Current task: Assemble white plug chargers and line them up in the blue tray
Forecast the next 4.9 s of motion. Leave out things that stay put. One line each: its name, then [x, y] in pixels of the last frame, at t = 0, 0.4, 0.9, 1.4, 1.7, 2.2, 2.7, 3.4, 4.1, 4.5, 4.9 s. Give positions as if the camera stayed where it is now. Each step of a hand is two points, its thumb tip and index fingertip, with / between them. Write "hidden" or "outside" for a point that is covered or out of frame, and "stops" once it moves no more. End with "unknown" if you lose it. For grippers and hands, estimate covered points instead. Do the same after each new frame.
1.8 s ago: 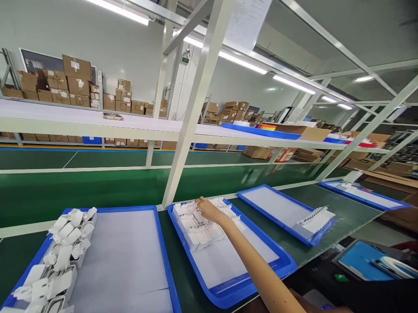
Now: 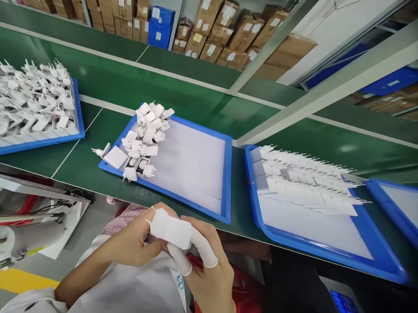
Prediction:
white plug charger: [168, 231] [156, 245] [166, 220] [170, 218] [172, 216] [169, 219] [163, 219] [165, 233] [151, 204] [148, 205] [153, 207]
left hand: [171, 242]/[178, 228] [169, 248]/[166, 227] [163, 224]/[169, 209] [168, 230]/[168, 202] [167, 231]/[173, 219] [166, 230]/[168, 210] [160, 224]/[165, 215] [160, 243]/[165, 218] [152, 209]/[154, 198] [151, 196]/[156, 199] [151, 196]/[156, 200]
right hand: [173, 242]/[178, 222] [171, 242]/[169, 223] [167, 222]/[167, 208] [182, 219]/[184, 216] [183, 217]/[188, 220] [181, 224]/[184, 226] [169, 221]/[172, 211] [179, 253]/[180, 221] [157, 211]/[156, 196] [156, 212]/[150, 198] [158, 204]/[157, 200]

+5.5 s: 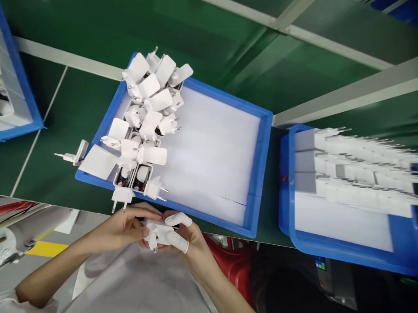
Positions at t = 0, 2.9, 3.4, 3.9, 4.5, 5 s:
white plug charger: [159, 235] hidden outside outside stops
white plug charger: [167, 126] hidden hidden hidden [166, 146] [165, 138]

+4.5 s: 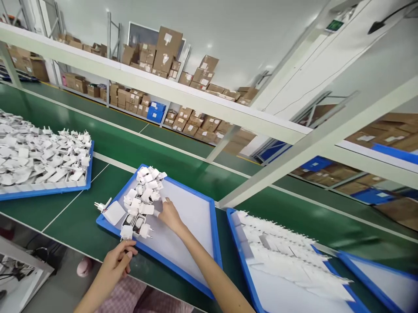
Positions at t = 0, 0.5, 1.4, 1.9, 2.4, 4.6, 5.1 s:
white plug charger: [158, 207] [158, 203] [168, 267] [151, 297] [150, 287] hidden hidden
left hand: [132, 249]/[136, 243] [135, 253]/[140, 250] [158, 292]/[157, 254] outside/[159, 292] [156, 308]/[155, 286] unknown
right hand: [152, 211]/[155, 204] [151, 199]/[153, 198] [167, 264]/[167, 242] [167, 265]/[173, 295] [156, 301]/[159, 274] unknown

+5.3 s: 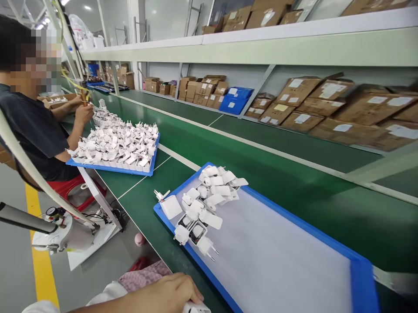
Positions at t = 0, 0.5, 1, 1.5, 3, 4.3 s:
white plug charger: [195, 308] outside outside outside outside [220, 310]
left hand: outside/[195, 311] outside/[210, 308] outside outside outside outside/[229, 312]

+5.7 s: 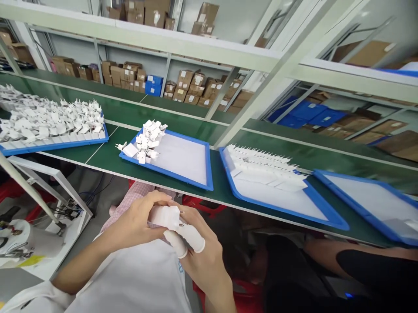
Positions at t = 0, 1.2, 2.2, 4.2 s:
white plug charger: [165, 217] [162, 174] [162, 173] hidden
left hand: [167, 225]/[170, 201] [160, 167]/[160, 174] [160, 167]/[161, 172] [179, 178]/[183, 167]
right hand: [169, 228]/[163, 210] [166, 172]/[166, 173] [161, 166]/[160, 171] unknown

